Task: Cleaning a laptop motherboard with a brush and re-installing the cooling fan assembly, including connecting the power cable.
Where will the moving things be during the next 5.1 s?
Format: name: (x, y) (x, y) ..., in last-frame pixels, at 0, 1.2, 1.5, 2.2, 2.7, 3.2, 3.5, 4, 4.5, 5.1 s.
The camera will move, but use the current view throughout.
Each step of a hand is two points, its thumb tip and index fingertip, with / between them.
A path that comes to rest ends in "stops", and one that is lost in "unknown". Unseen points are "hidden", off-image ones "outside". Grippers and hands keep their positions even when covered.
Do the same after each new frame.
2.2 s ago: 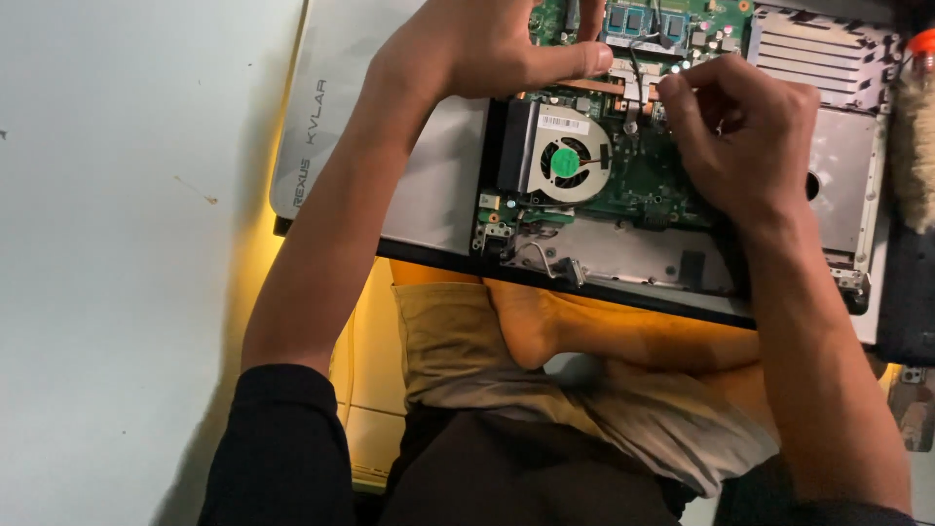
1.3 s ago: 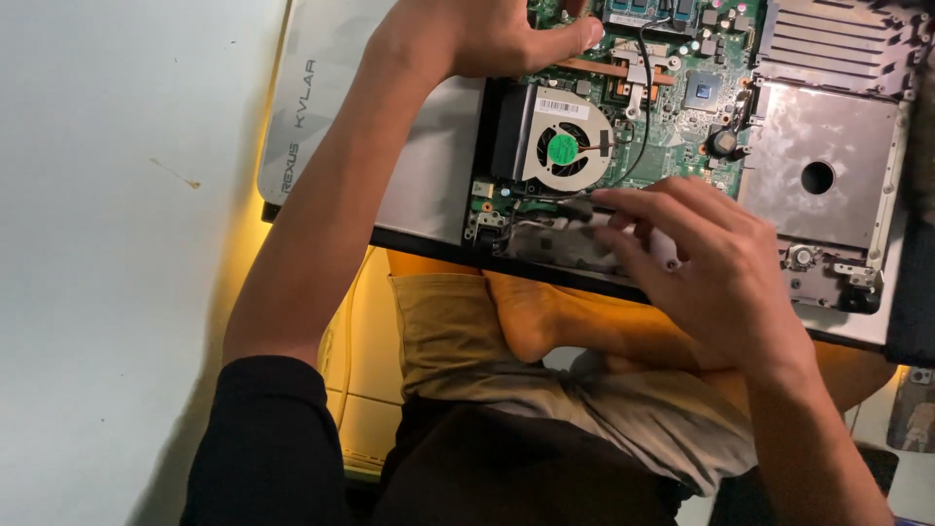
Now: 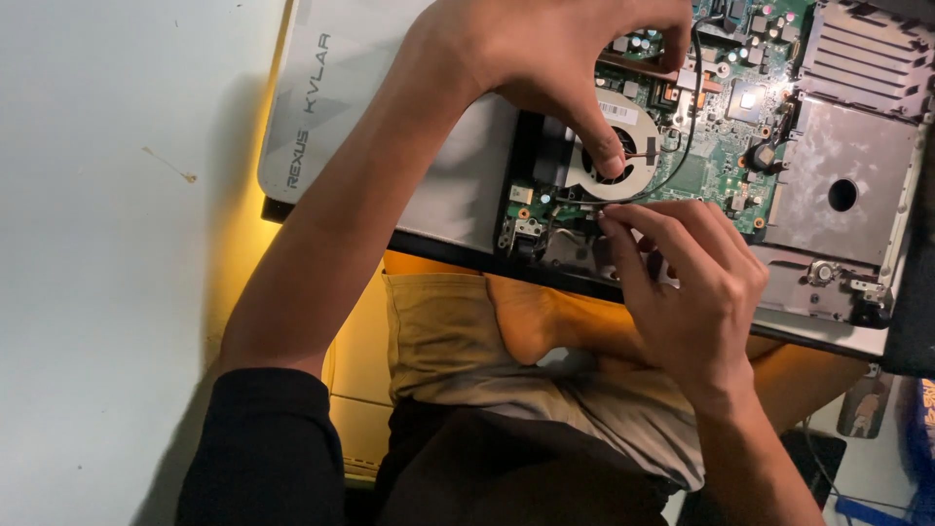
small power cable with connector: (596, 218) (591, 216) (586, 216) (581, 213) (579, 217) (582, 216) (581, 216) (584, 214) (585, 216) (577, 214)
left hand: (617, 177)/(655, 77) (613, 176)/(655, 71) (610, 174)/(652, 70) (596, 233)/(591, 182) (584, 221)/(595, 167) (591, 209)/(595, 177) (586, 211)/(595, 176) (587, 209)/(598, 177) (592, 207)/(599, 184) (590, 216)/(575, 211)
right hand: (609, 217)/(612, 213) (596, 212)/(600, 212) (599, 205)/(609, 208) (604, 207)/(618, 215) (605, 200)/(622, 201) (609, 197)/(619, 196) (610, 192)/(617, 192) (618, 219)/(624, 214) (611, 218)/(618, 219) (609, 222)/(620, 222)

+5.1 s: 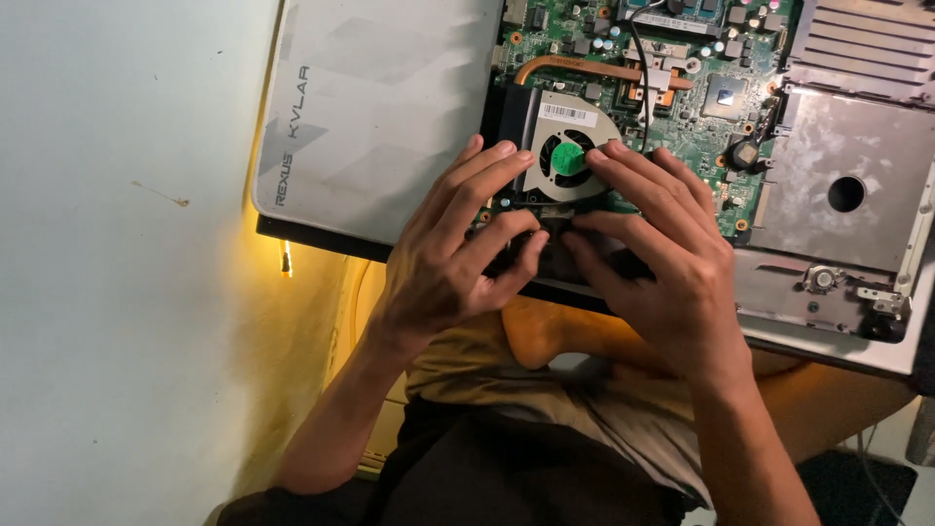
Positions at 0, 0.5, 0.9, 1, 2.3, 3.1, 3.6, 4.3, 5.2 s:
cooling fan assembly with copper heat pipe: (567, 148) (567, 148) (567, 148) (567, 148) (567, 148) (567, 148) (569, 149) (542, 126) (535, 121)
left hand: (545, 226)/(534, 222) (533, 236)/(542, 225) (532, 235)/(543, 228) (532, 235)/(541, 229) (535, 246)/(535, 228) (542, 235)/(533, 169) (569, 196)/(580, 116) (556, 185)/(544, 74) (548, 168)/(530, 71)
right hand: (571, 232)/(580, 232) (569, 239)/(571, 238) (562, 238)/(577, 221) (557, 227)/(575, 213) (557, 224)/(568, 211) (571, 240)/(577, 229) (578, 240)/(580, 228) (585, 237)/(586, 226) (559, 219)/(571, 210)

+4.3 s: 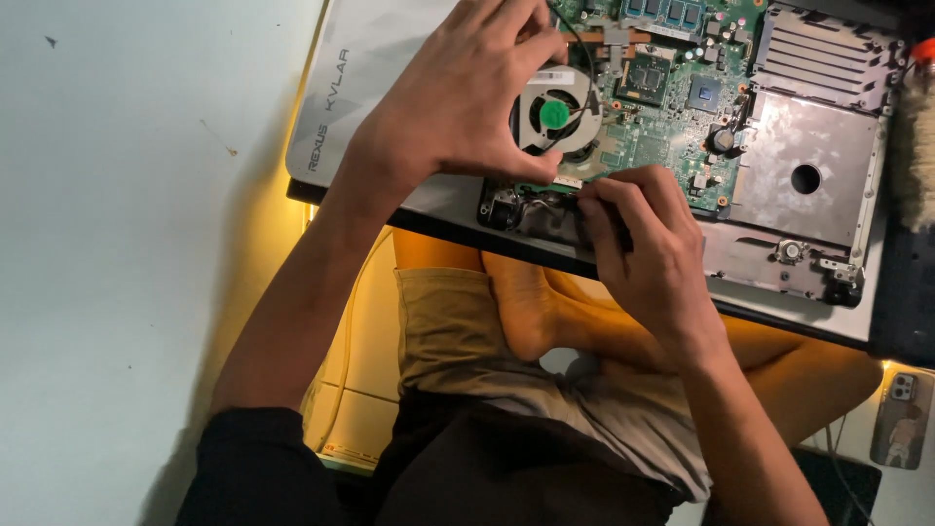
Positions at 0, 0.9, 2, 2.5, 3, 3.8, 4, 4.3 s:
small power cable with connector: (574, 196) (557, 191) (556, 188) (557, 187) (557, 192) (562, 189) stops
left hand: (563, 157)/(558, 58) (557, 141)/(547, 53) (551, 204)/(544, 178) (552, 202)/(542, 177) (551, 203)/(538, 181) (548, 196)/(546, 178) stops
right hand: (590, 198)/(592, 189) (566, 187)/(576, 179) (568, 186)/(571, 174) (571, 182)/(575, 169) (568, 182)/(584, 173) (613, 189)/(603, 162) (590, 214)/(594, 198) (587, 216)/(589, 196)

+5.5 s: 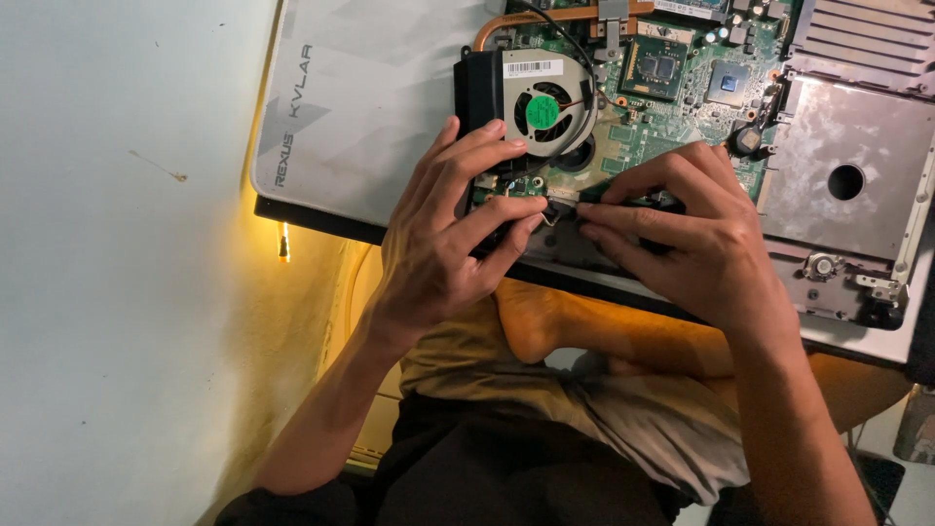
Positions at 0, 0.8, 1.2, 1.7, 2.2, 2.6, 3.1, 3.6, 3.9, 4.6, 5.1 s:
left hand: (535, 207)/(541, 202) (537, 210)/(538, 203) (541, 216)/(539, 210) (549, 220)/(544, 202) (548, 219)/(540, 204) (550, 220)/(546, 201) (547, 218)/(550, 193) (545, 214)/(542, 195) (544, 211)/(542, 196) (545, 213)/(532, 199) (551, 209)/(539, 206)
right hand: (589, 230)/(584, 211) (586, 232)/(582, 209) (588, 236)/(583, 210) (585, 227)/(581, 207) (586, 235)/(580, 209) (589, 246)/(583, 214) (587, 244)/(582, 210) (586, 237)/(583, 206) (579, 212)/(582, 171) (556, 199)/(568, 194) (559, 197)/(587, 200)

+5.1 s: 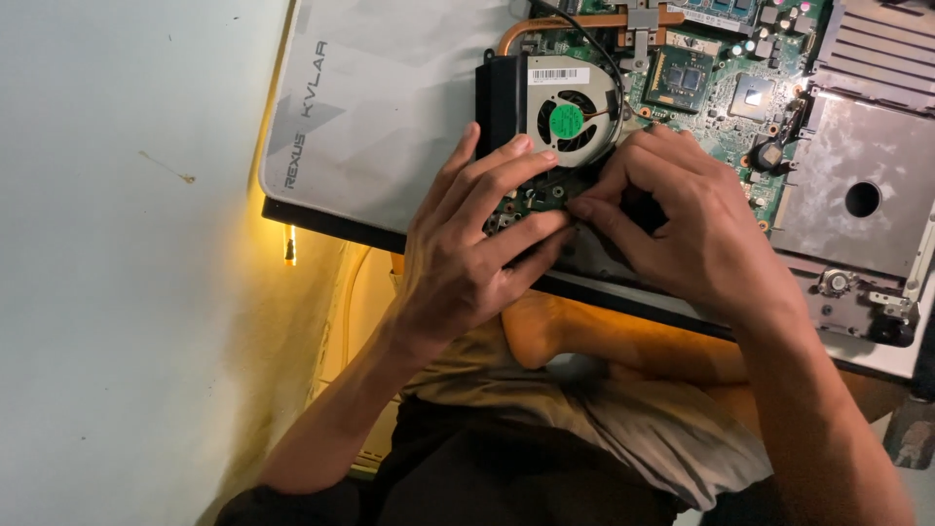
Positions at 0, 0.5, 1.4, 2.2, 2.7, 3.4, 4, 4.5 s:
left hand: (572, 220)/(559, 218) (565, 221)/(564, 215) (569, 224)/(567, 200) (572, 222)/(575, 194) (573, 225)/(577, 206) (568, 223)/(578, 196) (563, 229)/(587, 210) (558, 228)/(583, 213)
right hand: (578, 208)/(607, 212) (592, 202)/(601, 201) (607, 215)/(605, 182) (603, 206)/(596, 196) (606, 201)/(598, 195) (608, 251)/(589, 228) (655, 250)/(643, 247) (604, 210)/(612, 194)

